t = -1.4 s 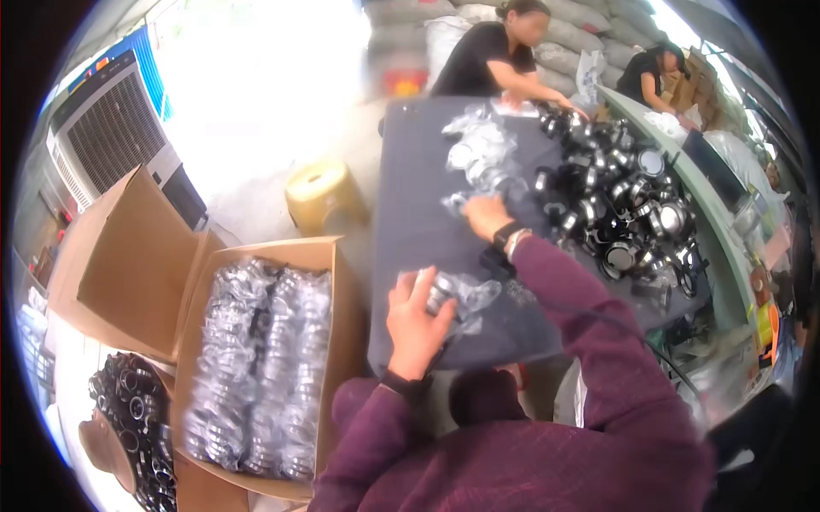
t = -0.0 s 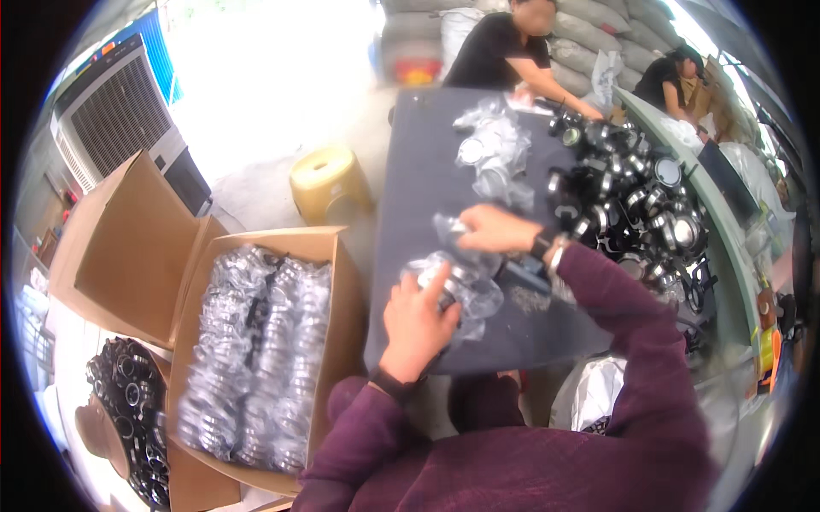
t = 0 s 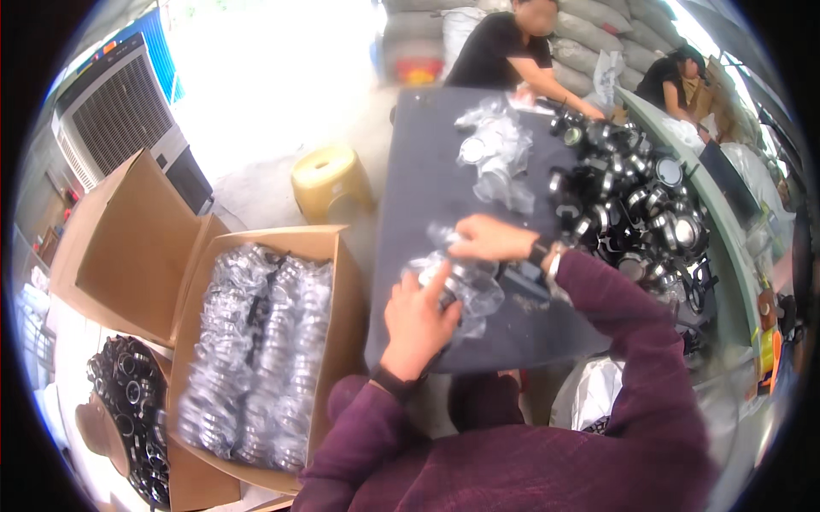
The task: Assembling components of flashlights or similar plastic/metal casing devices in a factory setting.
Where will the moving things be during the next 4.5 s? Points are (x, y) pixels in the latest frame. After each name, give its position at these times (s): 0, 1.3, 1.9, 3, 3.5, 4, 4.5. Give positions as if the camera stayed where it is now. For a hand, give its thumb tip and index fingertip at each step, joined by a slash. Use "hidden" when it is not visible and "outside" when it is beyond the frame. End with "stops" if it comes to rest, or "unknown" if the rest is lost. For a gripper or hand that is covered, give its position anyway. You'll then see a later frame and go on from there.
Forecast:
stack of bagged metal lids: (454, 284) (460, 279) (251, 404) (255, 437) stops
left hand: (454, 307)/(445, 267) (452, 303)/(434, 265) (263, 419)/(236, 397) (269, 455)/(232, 428) (264, 458)/(225, 430) (249, 451)/(220, 439) (252, 456)/(235, 447)
right hand: (458, 246)/(467, 243) (470, 289)/(450, 272) (264, 404)/(259, 394) (265, 442)/(259, 428) (265, 441)/(259, 427) (268, 438)/(260, 423) (271, 432)/(264, 421)

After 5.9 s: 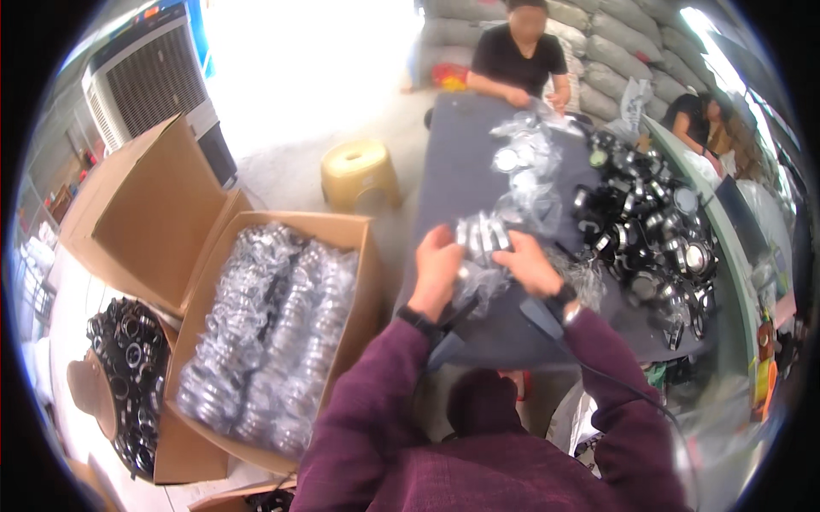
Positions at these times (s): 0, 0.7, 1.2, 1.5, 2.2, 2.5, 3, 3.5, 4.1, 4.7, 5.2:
stack of bagged metal lids: (482, 243) (474, 241) (476, 238) (472, 239) (473, 235) (478, 229) (321, 287) (243, 416) (252, 425) hidden hidden
stack of bagged metal lids: hidden hidden hidden hidden hidden hidden hidden hidden hidden (521, 218) (539, 217)
left hand: (452, 251)/(442, 226) (452, 321)/(460, 284) (395, 251)/(397, 243) (420, 242)/(413, 236) (445, 230)/(434, 210) (467, 233)/(451, 215) (313, 304)/(289, 286) (240, 422)/(222, 423) (249, 437)/(227, 419) (259, 439)/(227, 412) (230, 383)/(206, 359)
right hand: (489, 254)/(484, 241) (487, 252)/(484, 244) (489, 252)/(485, 244) (485, 251)/(482, 246) (484, 244)/(478, 241) (486, 241)/(484, 243) (345, 292)/(335, 284) (255, 416)/(257, 413) (262, 432)/(263, 424) (244, 340)/(245, 336) (506, 224)/(503, 221)

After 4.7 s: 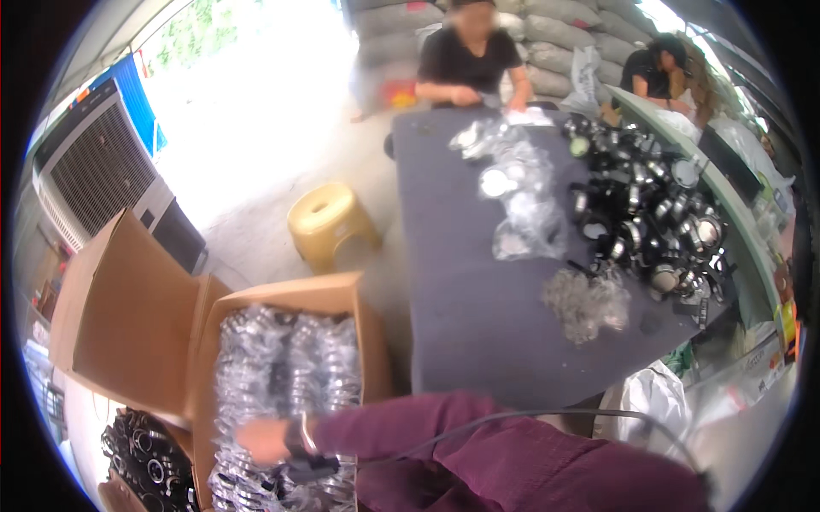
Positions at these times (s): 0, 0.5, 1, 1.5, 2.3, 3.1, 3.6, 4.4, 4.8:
stack of bagged metal lids: (515, 241) (534, 234) (496, 342) (496, 342) (486, 325) (485, 320) (486, 309) (485, 310) (490, 302)
left hand: outside/(265, 510) (259, 493)/(226, 474) (484, 326)/(466, 286) (486, 336)/(473, 306) (476, 326)/(454, 293) (476, 325)/(460, 292) stops
right hand: (257, 452)/(256, 446) (500, 251)/(496, 248) (460, 328)/(453, 327) (486, 180)/(484, 179) (469, 295)/(462, 298) (526, 220)/(523, 207) (469, 231)/(475, 228) (466, 278)/(467, 287) (512, 172)/(509, 166)

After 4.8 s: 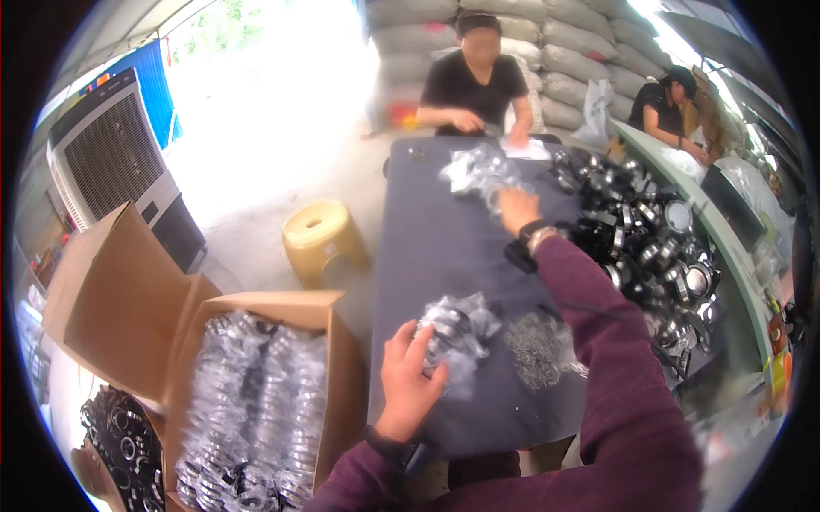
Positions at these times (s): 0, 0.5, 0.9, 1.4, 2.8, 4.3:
stack of bagged metal lids: (455, 335) (455, 332) (471, 325) (279, 419) (268, 453) hidden
left hand: (439, 362)/(428, 326) (447, 354)/(434, 321) (457, 350)/(444, 307) (286, 443)/(254, 412) (256, 470)/(239, 444) (445, 346)/(447, 336)
right hand: (505, 206)/(503, 199) (447, 297)/(454, 303) (479, 319)/(458, 306) (295, 419)/(286, 402) (290, 448)/(277, 429) (537, 258)/(533, 236)

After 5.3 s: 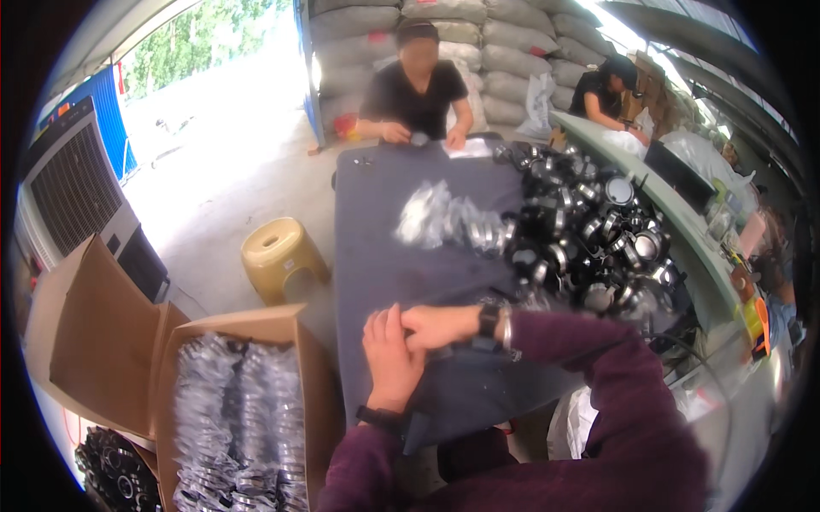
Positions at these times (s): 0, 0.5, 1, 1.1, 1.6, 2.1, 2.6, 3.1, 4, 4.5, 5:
stack of bagged metal lids: (415, 338) (427, 346) (426, 339) (424, 335) (420, 338) (418, 331) (423, 326) (438, 307) (411, 322) (409, 334) (408, 331)
bagged metal lid: hidden hidden (408, 207) (408, 207) (413, 206) (389, 248) hidden hidden hidden hidden hidden
left hand: (416, 340)/(399, 307) (420, 340)/(408, 317) (416, 335)/(392, 302) (416, 334)/(390, 302) (424, 340)/(400, 313) (418, 335)/(391, 305) (424, 335)/(405, 309) (431, 327)/(410, 301) (416, 343)/(380, 310) (407, 354)/(383, 321) (408, 352)/(384, 320)
right hand: (399, 334)/(398, 328) (409, 228)/(413, 217) (407, 290)/(407, 279) (403, 320)/(396, 314) (415, 208)/(412, 202) (399, 249)/(402, 236) (416, 285)/(422, 279) (454, 264)/(455, 256) (420, 339)/(401, 328) (418, 273)/(415, 262) (444, 248)/(444, 242)

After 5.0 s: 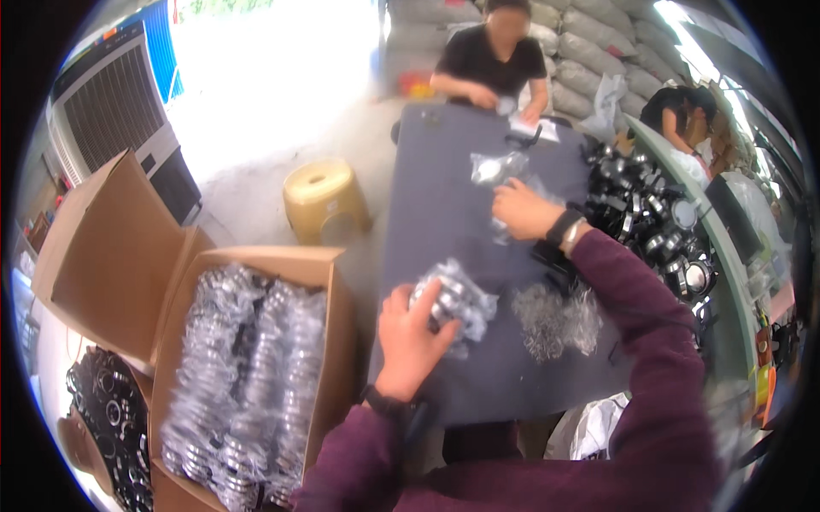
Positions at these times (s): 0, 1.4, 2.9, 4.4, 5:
stack of bagged metal lids: (455, 302) (261, 377) (249, 401) hidden hidden
bagged metal lid: (488, 168) (488, 168) (488, 168) hidden (469, 329)
left hand: (453, 325)/(438, 286) (280, 397)/(246, 381) (258, 412)/(229, 398) (441, 306)/(428, 278) (453, 320)/(445, 298)
right hand: (506, 224)/(507, 218) (274, 384)/(267, 372) (352, 269)/(352, 252) (420, 324)/(421, 316) (482, 220)/(479, 205)

